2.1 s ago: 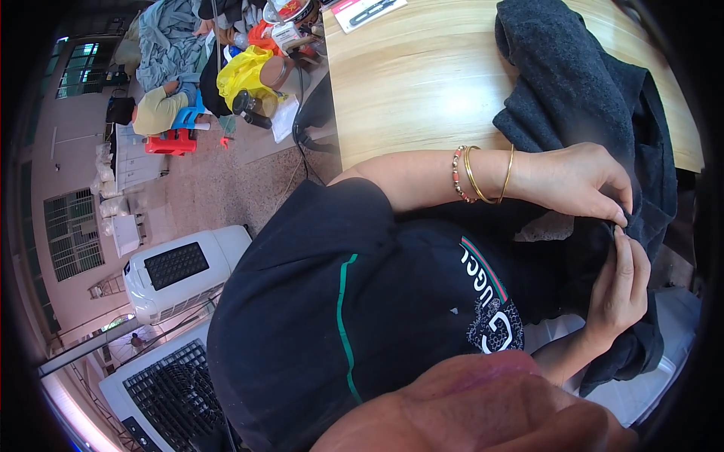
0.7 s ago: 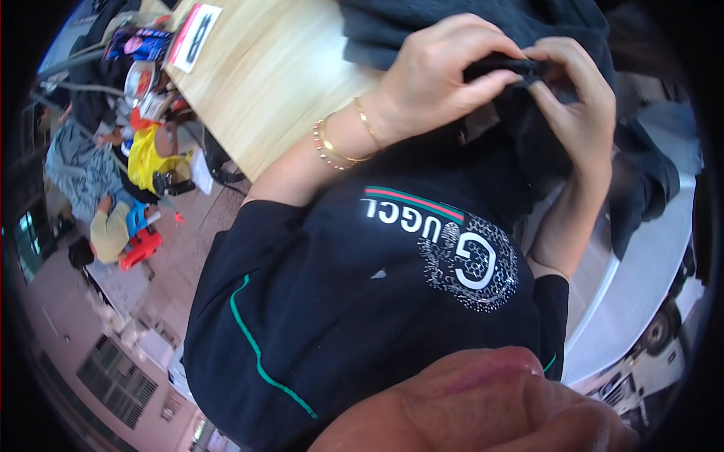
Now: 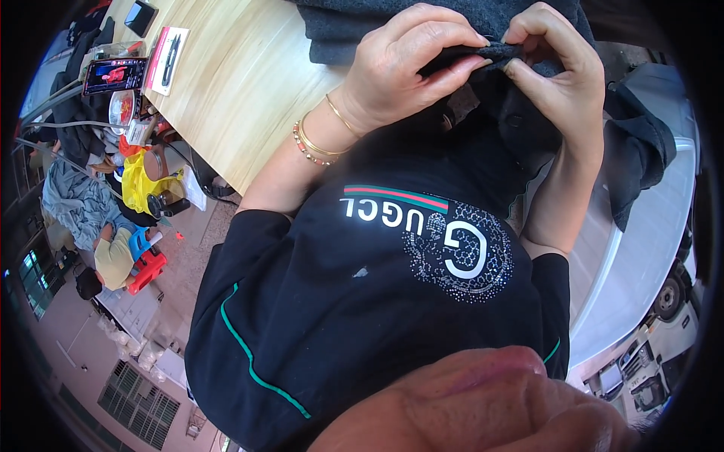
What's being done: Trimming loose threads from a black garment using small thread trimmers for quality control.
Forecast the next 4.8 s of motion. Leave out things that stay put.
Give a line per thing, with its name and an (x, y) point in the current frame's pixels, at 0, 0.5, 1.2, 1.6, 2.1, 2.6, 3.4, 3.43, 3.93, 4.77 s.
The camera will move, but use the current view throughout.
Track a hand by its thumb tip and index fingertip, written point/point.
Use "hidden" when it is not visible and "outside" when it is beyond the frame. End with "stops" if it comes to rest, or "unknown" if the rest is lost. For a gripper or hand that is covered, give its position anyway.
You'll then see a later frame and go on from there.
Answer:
dark charcoal buttoned cardigan: (496, 23) (490, 24) (491, 18) (497, 18) (509, 28) (485, 34) (503, 27) (505, 24) outside outside
left hand: (469, 50)/(478, 35) (472, 55)/(481, 34) (467, 44)/(474, 24) (471, 44)/(478, 26) outside (356, 16)/(346, 2) outside outside outside (406, 34)/(398, 18)
right hand: (512, 62)/(516, 42) (516, 60)/(518, 43) (509, 58)/(513, 31) (511, 60)/(519, 37) (487, 71)/(518, 58) (516, 58)/(529, 43) (507, 80)/(517, 51) (510, 78)/(517, 49) (533, 77)/(531, 50) (650, 99)/(648, 78)

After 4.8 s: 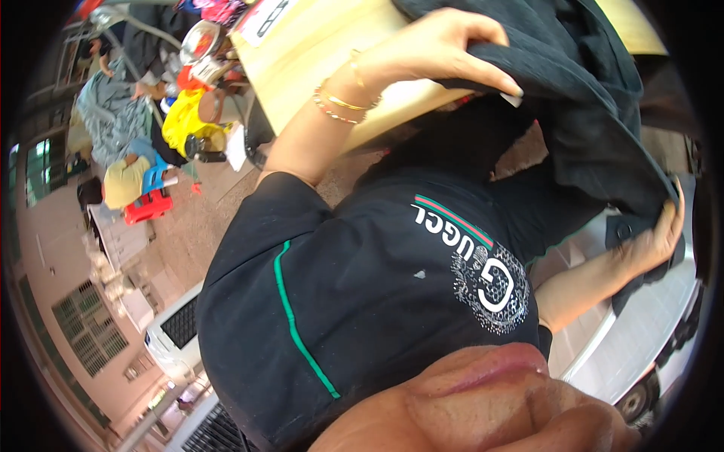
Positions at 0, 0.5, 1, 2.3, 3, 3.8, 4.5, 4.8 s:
dark charcoal buttoned cardigan: (577, 79) (561, 54) (605, 122) (584, 146) (562, 125) (544, 53) (531, 42) (527, 40)
left hand: (505, 87)/(502, 71) (558, 3)/outside unknown

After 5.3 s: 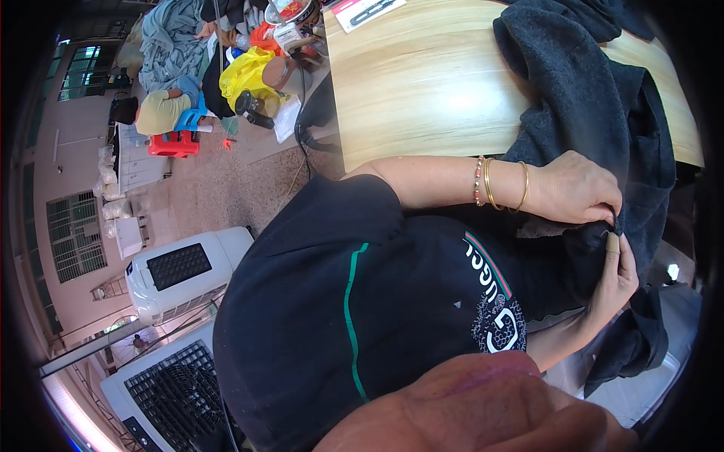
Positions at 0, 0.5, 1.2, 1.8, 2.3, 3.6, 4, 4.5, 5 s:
dark charcoal buttoned cardigan: (594, 124) (601, 135) (616, 211) (617, 210) (618, 212) (608, 214) (606, 209) (602, 210) (599, 208)
left hand: (608, 222)/(607, 212) (604, 222)/(606, 213) (605, 217)/(602, 212) (610, 226)/(608, 212) (607, 212)/(608, 204) (593, 204)/(591, 204) (589, 208)/(589, 206) (586, 217)/(589, 215) (583, 207)/(585, 206)
right hand: (612, 242)/(618, 231) (606, 234)/(614, 230) (595, 230)/(613, 222) (600, 229)/(613, 222) (599, 224)/(612, 219) (606, 241)/(610, 246) (594, 229)/(604, 225) (588, 231)/(595, 227) (585, 229)/(593, 228)

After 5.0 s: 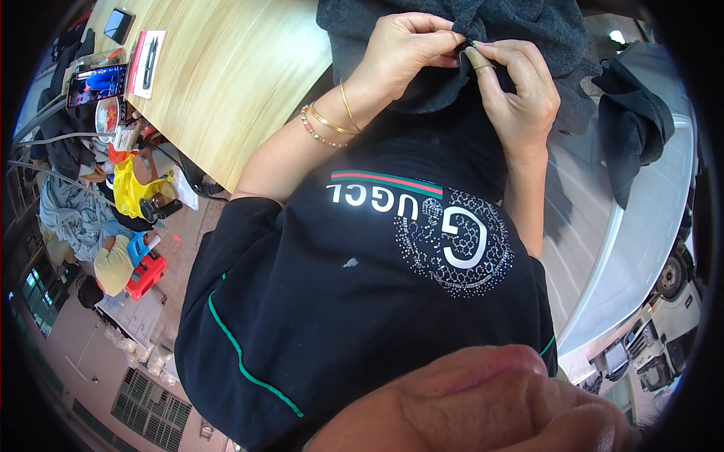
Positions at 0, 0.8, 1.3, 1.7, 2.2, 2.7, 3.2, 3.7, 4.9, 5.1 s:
dark charcoal buttoned cardigan: (475, 23) (497, 35) (485, 15) outside outside outside outside outside outside outside
left hand: (458, 36)/(460, 32) outside (435, 1)/(438, 1) (516, 52)/(511, 50) (502, 63)/(500, 40) (498, 74)/(504, 55) (506, 56)/(502, 40) (420, 35)/(427, 21) outside unknown
right hand: (479, 53)/(484, 46) (539, 67)/(547, 49) (505, 68)/(499, 51) (517, 87)/(508, 64) (520, 69)/(523, 55) (513, 75)/(520, 44) (519, 54)/(529, 46) (547, 65)/(559, 39) (568, 126)/(567, 109) (625, 120)/(643, 106)

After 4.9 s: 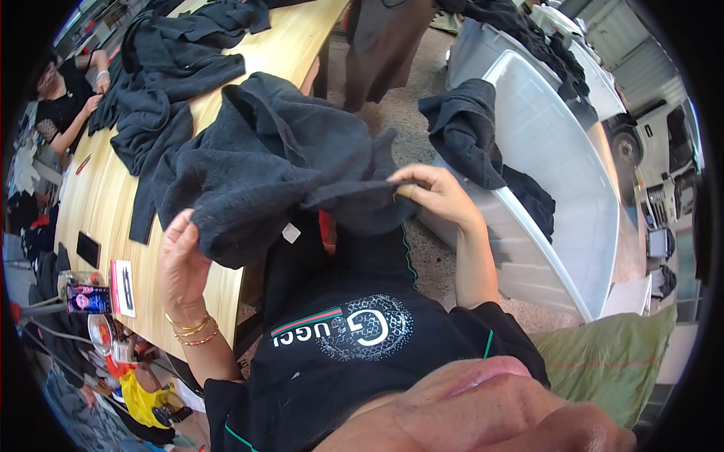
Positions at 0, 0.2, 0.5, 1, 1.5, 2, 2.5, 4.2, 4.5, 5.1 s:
dark charcoal buttoned cardigan: (283, 158) (287, 159) (282, 142) (270, 153) (264, 153) (261, 153) (259, 153) (301, 98) (264, 115) (275, 166)
left hand: (186, 229)/(196, 208) (163, 189)/(164, 169) (294, 185)/(286, 184) (303, 213)/(293, 198) (303, 223)/(291, 207) (296, 224)/(292, 211) (293, 205)/(290, 195) unknown
right hand: (401, 192)/(392, 183) (409, 151)/(407, 129) (333, 214)/(313, 204) (328, 207)/(318, 199) (330, 215)/(305, 202) (324, 219)/(310, 202) (315, 195)/(310, 183) (467, 43)/(470, 16) (463, 28)/(465, 12) (442, 99)/(439, 92)

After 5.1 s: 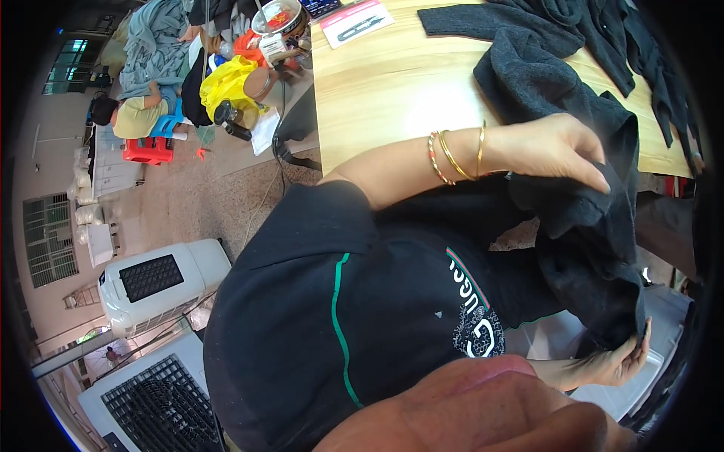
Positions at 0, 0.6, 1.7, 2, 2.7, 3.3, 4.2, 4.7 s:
dark charcoal buttoned cardigan: (583, 186) (567, 158) (569, 161) (571, 164) (577, 178) (573, 192) (572, 171) (571, 165)
left hand: (601, 192)/(596, 182) (593, 284)/(595, 265) (570, 278)/(583, 267) (574, 273)/(581, 268) (553, 250)/(553, 235) (590, 202)/(593, 210) (578, 306)/(576, 291) (563, 296)/(580, 277)
right hand: (641, 338)/(646, 332) (587, 297)/(597, 286) (576, 287)/(594, 275) (580, 287)/(592, 281) (613, 302)/(619, 292) (590, 314)/(594, 305) (576, 312)/(592, 304) (584, 300)/(607, 289)

